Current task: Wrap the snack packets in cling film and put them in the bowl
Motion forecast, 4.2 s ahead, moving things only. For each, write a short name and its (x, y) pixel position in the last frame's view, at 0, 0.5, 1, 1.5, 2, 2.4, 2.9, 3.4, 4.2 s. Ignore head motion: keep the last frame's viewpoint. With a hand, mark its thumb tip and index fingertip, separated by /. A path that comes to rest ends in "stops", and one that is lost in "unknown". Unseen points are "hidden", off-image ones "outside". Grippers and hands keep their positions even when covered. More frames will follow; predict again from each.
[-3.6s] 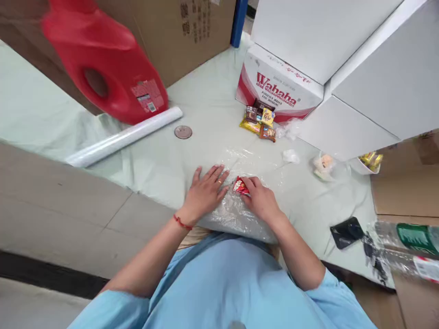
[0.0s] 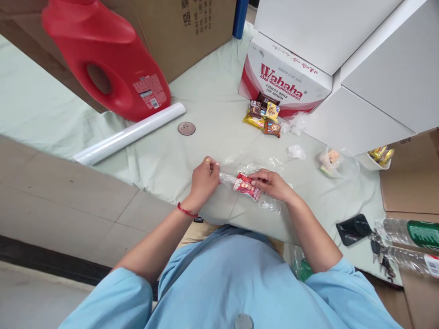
red snack packet: (248, 186) (245, 184) (247, 186) (253, 186) (255, 187) (257, 186) (257, 186) (249, 179) (249, 181)
clear cling film sheet: (251, 184) (249, 182) (249, 182) (250, 182) (252, 176) (254, 178) (254, 182) (244, 177) (243, 178)
left hand: (218, 164)/(218, 169) (217, 163)/(217, 168) (218, 164)/(217, 169) (212, 159)/(212, 164) (250, 192)/(257, 188) (250, 188)/(254, 184) (251, 187)/(256, 183) (232, 181)/(237, 175) (233, 175)/(221, 152)
right hand: (250, 182)/(246, 179) (246, 191)/(244, 182) (248, 184)/(250, 188) (256, 177)/(257, 183) (253, 180)/(253, 184) (271, 163)/(270, 163) (265, 168)/(265, 169) (246, 196)/(239, 181) (249, 196)/(236, 183)

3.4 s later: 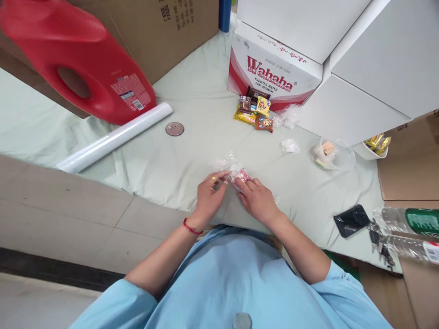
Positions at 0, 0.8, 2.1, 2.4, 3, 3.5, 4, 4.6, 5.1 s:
red snack packet: (241, 177) (242, 179) (246, 181) (245, 182) (229, 180) (230, 179) (253, 177) (263, 188) (354, 155)
clear cling film sheet: (238, 175) (237, 176) (251, 186) (248, 185) (229, 179) (230, 179) (252, 177) (264, 187) (354, 155)
left hand: (224, 180)/(229, 173) (225, 173)/(212, 151) (248, 204)/(249, 184) (248, 204)/(250, 184) (238, 205)/(245, 188) (222, 214)/(232, 212) (221, 195)/(224, 188) (262, 193)/(258, 185) (207, 193)/(211, 184)
right hand: (239, 194)/(232, 180) (243, 194)/(229, 181) (267, 190)/(266, 184) (266, 196)/(265, 195) (240, 176)/(235, 175) (224, 193)/(226, 172) (253, 171)/(249, 164) (268, 191)/(262, 183) (354, 145)/(357, 143)

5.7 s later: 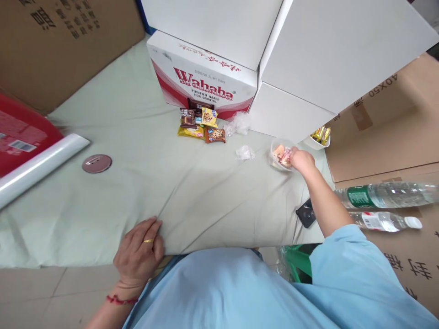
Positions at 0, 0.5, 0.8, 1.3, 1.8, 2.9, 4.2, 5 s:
clear cling film sheet: (245, 153) (245, 153) (244, 154) (222, 201) (215, 203) (212, 193) (203, 207) (194, 210)
left hand: (155, 232)/(163, 221) (156, 234)/(164, 220) (155, 233)/(162, 224) (220, 218)/(213, 206) (191, 205)/(190, 206) (195, 193)/(200, 202) (186, 198)/(191, 207) (161, 201)/(181, 198)
right hand: (290, 157)/(294, 152) (288, 148)/(286, 148) (247, 158)/(244, 154) (228, 202)/(226, 205) (233, 196)/(236, 198) (229, 207)/(225, 204) (218, 194)/(220, 191) (209, 200)/(212, 197)

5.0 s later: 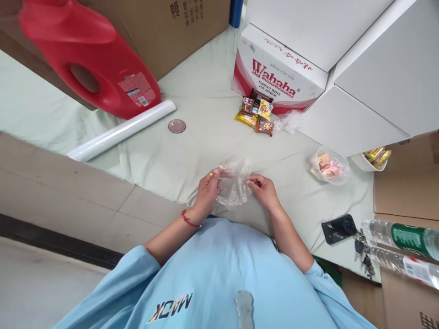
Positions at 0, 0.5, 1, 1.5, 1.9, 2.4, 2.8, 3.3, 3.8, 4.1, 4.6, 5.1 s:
clear cling film sheet: (234, 184) (253, 178) (241, 182) (249, 178) (243, 176) (262, 174) (257, 180) (252, 184) (250, 180) (249, 178) (250, 178) (248, 181)
left hand: (219, 167)/(228, 170) (223, 159)/(227, 166) (229, 164)/(231, 171) (218, 149)/(224, 152) (209, 169)/(208, 169) (252, 158)/(254, 143) (252, 165)/(249, 165) (240, 155)/(239, 155) (225, 150)/(224, 152) (223, 149)/(221, 150) (230, 160)/(233, 160) (222, 184)/(228, 165)
right hand: (247, 180)/(248, 179) (288, 183)/(288, 182) (252, 186)/(245, 172) (272, 196)/(265, 195) (274, 202)/(267, 201) (275, 202)/(266, 202) (282, 205)/(272, 205) (285, 198)/(276, 198) (292, 192)/(284, 191) (257, 203)/(251, 190) (251, 209)/(247, 194) (268, 218)/(266, 202)

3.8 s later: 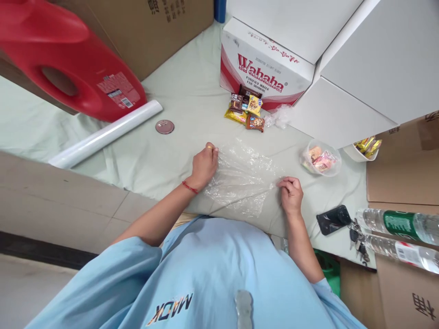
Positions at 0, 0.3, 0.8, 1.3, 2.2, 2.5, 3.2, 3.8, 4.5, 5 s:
clear cling film sheet: (244, 177) (242, 175) (243, 175) (241, 179) (239, 178) (238, 176) (247, 177) (236, 188) hidden hidden
left hand: (215, 148)/(215, 151) (213, 148)/(213, 149) (220, 158)/(223, 158) (215, 183)/(220, 163) (199, 197)/(208, 175) (205, 182)/(214, 171) (226, 193)/(229, 172) (199, 195)/(204, 170) (188, 180)/(191, 171) (185, 179)/(191, 170)
right hand: (286, 186)/(278, 186) (250, 199)/(244, 187) (246, 206)/(240, 192) (263, 214)/(260, 198) (275, 175)/(275, 172) (271, 183)/(267, 177) (252, 217)/(245, 202) (273, 221)/(268, 207) unknown

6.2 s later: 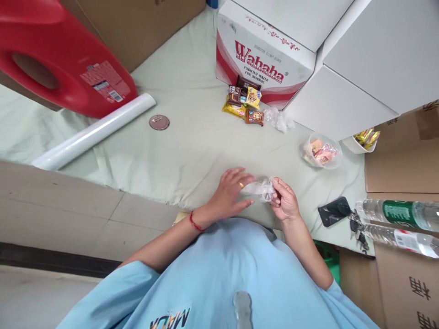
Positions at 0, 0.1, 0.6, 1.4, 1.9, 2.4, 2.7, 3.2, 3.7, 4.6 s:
clear cling film sheet: (261, 189) (262, 192) (242, 173) (245, 181) (260, 182) (279, 182) (290, 181) (294, 182) (271, 174) (236, 154)
left hand: (250, 195)/(251, 179) (249, 192)/(250, 191) (239, 177)/(233, 183) (225, 173)/(219, 177) (230, 186)/(222, 178) (227, 170)/(225, 172) (260, 172)/(261, 183) (263, 169)/(257, 179) (250, 164)/(242, 165) (208, 160)/(206, 168)
right hand: (272, 180)/(274, 187) (278, 178)/(275, 185) (264, 182)/(265, 182) (275, 181)/(276, 180) (290, 177)/(289, 178) (301, 183)/(296, 184) (307, 189)/(301, 190) (306, 195)/(299, 202) (283, 206)/(280, 208) (271, 167)/(271, 170)

